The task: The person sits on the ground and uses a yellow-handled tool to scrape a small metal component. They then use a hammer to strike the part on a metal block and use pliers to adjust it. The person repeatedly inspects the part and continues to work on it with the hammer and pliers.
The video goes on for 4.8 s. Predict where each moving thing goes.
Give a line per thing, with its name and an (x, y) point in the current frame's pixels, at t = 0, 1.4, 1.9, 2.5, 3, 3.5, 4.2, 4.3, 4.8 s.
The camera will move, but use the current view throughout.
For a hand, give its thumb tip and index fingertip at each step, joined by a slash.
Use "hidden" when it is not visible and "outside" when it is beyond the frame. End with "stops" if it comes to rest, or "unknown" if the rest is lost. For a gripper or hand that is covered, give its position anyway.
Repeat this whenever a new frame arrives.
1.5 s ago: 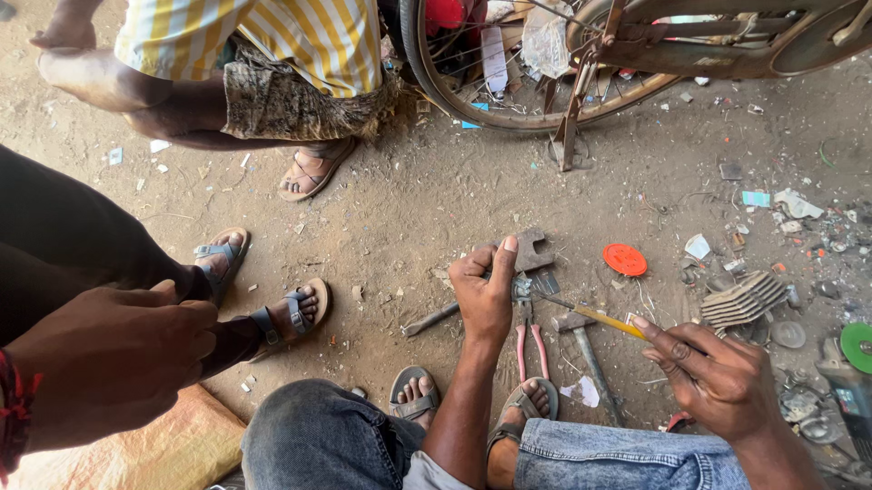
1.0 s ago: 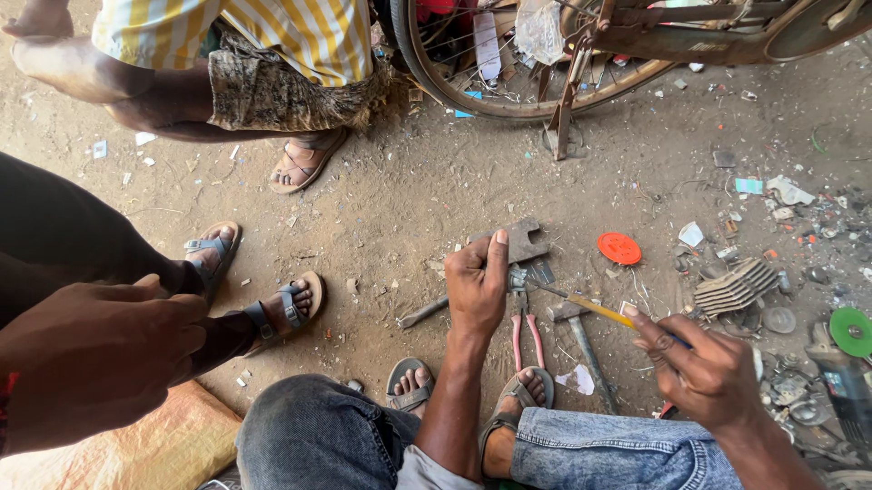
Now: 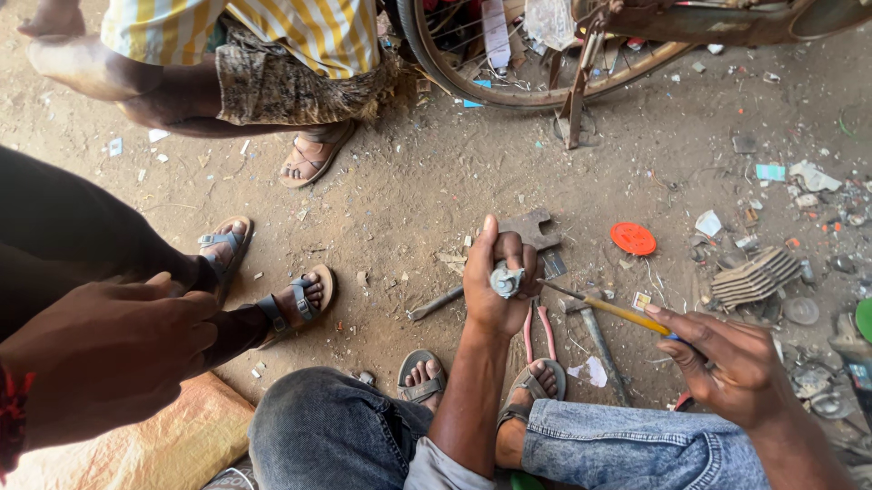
yellow screwdriver with blue grip: (624, 313) (620, 331) (615, 321) (612, 325) (610, 319) (614, 318) (617, 312) (605, 314) (601, 324)
left hand: (485, 220)/(508, 270) (505, 226)/(515, 269) (493, 219)/(507, 265) (463, 239)/(498, 270) (492, 226)/(511, 265) stops
right hand: (662, 343)/(659, 315) (654, 355)/(643, 328) (658, 351)/(651, 327) (673, 373)/(635, 339) (655, 361)/(634, 325) (648, 350)/(637, 330) (651, 346)/(640, 314) (662, 348)/(636, 317) (661, 352)/(632, 325)

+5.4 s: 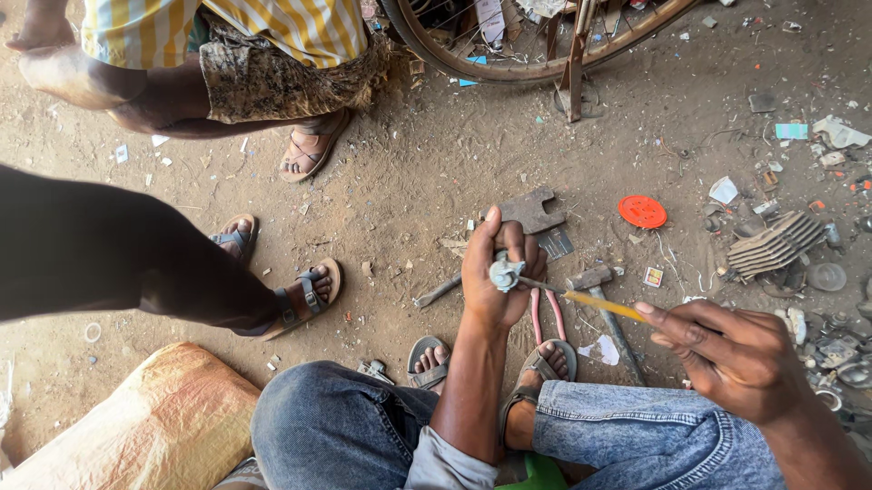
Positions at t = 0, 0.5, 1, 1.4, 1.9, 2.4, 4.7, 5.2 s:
yellow screwdriver with blue grip: (616, 308) (652, 304) (656, 305) (666, 296) (660, 294) (651, 291) hidden (691, 246)
small grey cylindrical metal component: (505, 274) (533, 282) (538, 280) (535, 272) (537, 268) (542, 257) (473, 291) (473, 291)
left hand: (488, 212)/(510, 264) (506, 221)/(533, 270) (508, 220)/(534, 272) (489, 219)/(527, 260) (490, 217)/(526, 258) (501, 218)/(519, 260) outside (221, 313)/(214, 314)
right hand: (679, 338)/(648, 305) (710, 327)/(694, 303) (712, 329)/(694, 302) (721, 313)/(704, 291) (716, 314)/(700, 292) (715, 314)/(679, 289) unknown

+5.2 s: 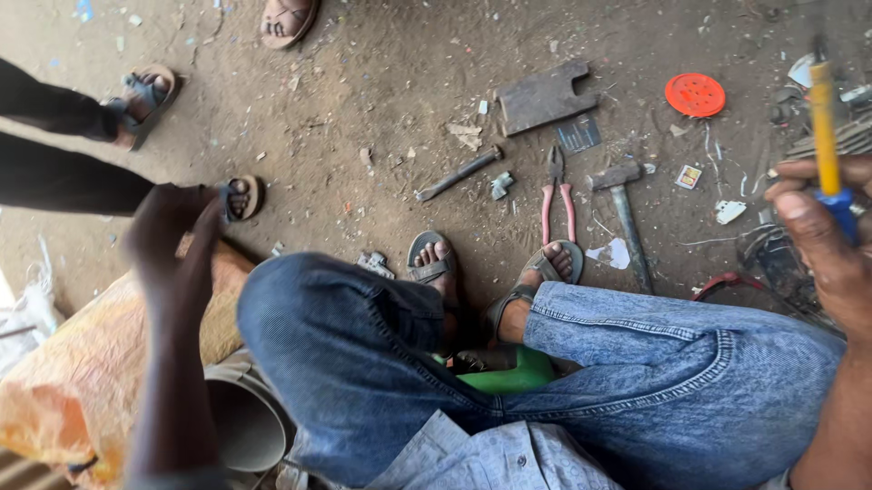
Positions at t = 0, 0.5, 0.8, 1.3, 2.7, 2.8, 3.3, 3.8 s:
yellow screwdriver with blue grip: (826, 143) (853, 91) (649, 218) (620, 260) stops
small grey cylindrical metal component: (501, 184) (531, 162) (549, 149) (580, 126) (661, 152) (661, 153) (662, 145) (663, 154)
left hand: (222, 216)/(214, 216) (522, 177)/(519, 167) (507, 187)/(509, 171) (570, 136)/(572, 102) (653, 171)/(678, 118) (656, 171)/(681, 118) (651, 162)/(674, 118) (656, 169)/(674, 127)
right hand: (789, 202)/(792, 180) (823, 189)/(821, 182) (634, 255)/(637, 251) (681, 223)/(681, 209) (682, 186)/(713, 142) (683, 187)/(718, 141) (674, 196)/(715, 129) (680, 191)/(702, 143)

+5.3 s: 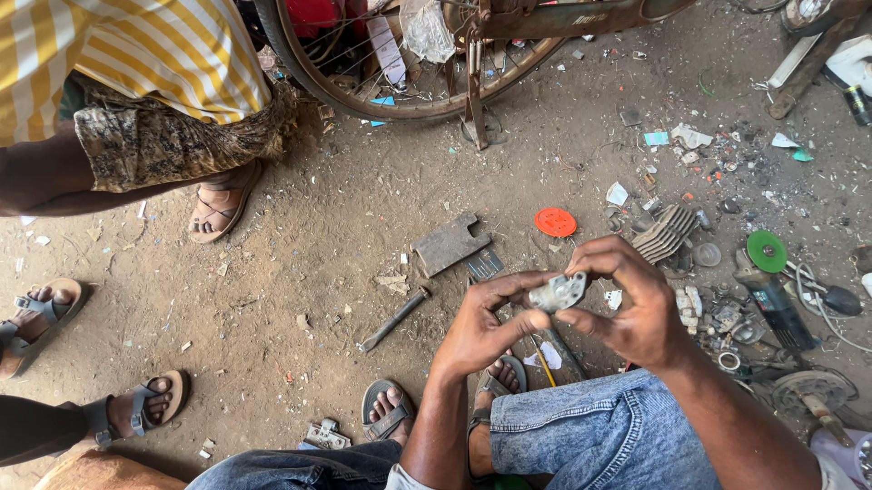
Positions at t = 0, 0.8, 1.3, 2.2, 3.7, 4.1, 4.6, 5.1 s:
small grey cylindrical metal component: (557, 291) (571, 294) (565, 281) (565, 277) (565, 273) (569, 272) (568, 272) (561, 274)
left hand: (549, 323)/(552, 279) (563, 324)/(557, 276) (557, 300)/(549, 277) (531, 271)/(549, 271) (546, 280)/(549, 289) (544, 276)/(548, 286) (535, 271)/(546, 280) (522, 267)/(538, 282)
right hand: (560, 321)/(571, 274) (599, 289)/(581, 257) (595, 290)/(580, 261) (593, 291)/(572, 258) (590, 271)/(565, 259) (591, 268)/(580, 268) (588, 274)/(586, 269) (570, 292)/(572, 247)

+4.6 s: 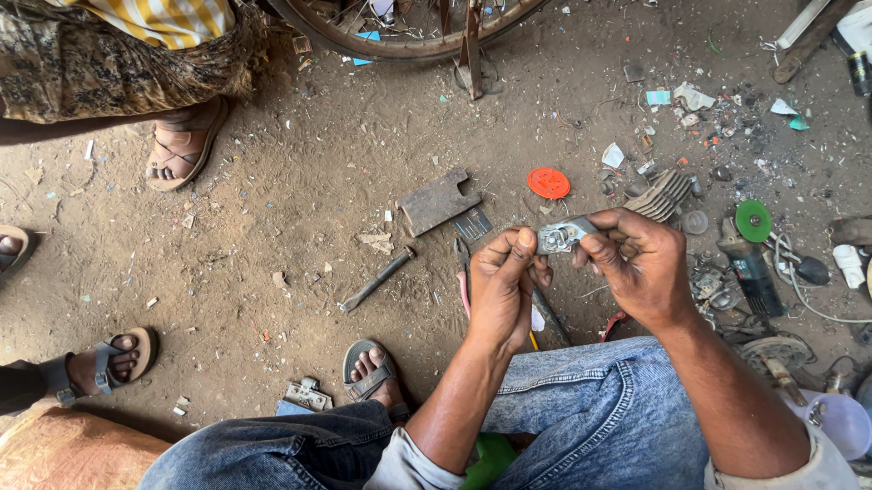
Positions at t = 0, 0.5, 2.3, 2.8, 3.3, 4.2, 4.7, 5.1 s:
small grey cylindrical metal component: (561, 237) (554, 240) hidden hidden (489, 205) (538, 236) stops
right hand: (583, 240)/(580, 234) (564, 259)/(568, 210) unknown

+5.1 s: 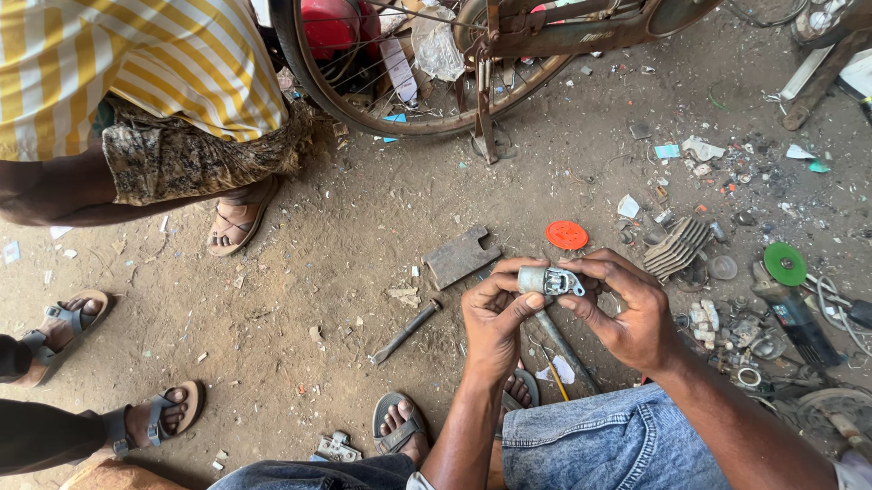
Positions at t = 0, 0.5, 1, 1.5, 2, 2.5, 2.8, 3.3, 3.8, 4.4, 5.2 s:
small grey cylindrical metal component: (548, 280) (549, 287) (547, 284) (543, 282) (544, 282) (543, 281) (543, 282) (549, 283) (551, 281) (562, 287) (548, 300)
left hand: (542, 299)/(535, 291) (539, 305)/(533, 294) (535, 302)/(531, 294) (527, 291)/(528, 289) (527, 287)/(530, 286) (525, 287)/(529, 287) (527, 290)/(528, 289) (540, 297)/(538, 284) (537, 292)/(538, 278) (551, 299)/(551, 281) (551, 325)/(543, 278)
right hand: (564, 300)/(564, 265) (563, 305)/(566, 270) (563, 309)/(564, 271) (561, 311)/(561, 268) (559, 315)/(563, 268) (558, 317)/(560, 269) (560, 313)/(560, 273) (569, 303)/(565, 272) (569, 299)/(569, 266) (576, 300)/(574, 271) (574, 326)/(582, 297)

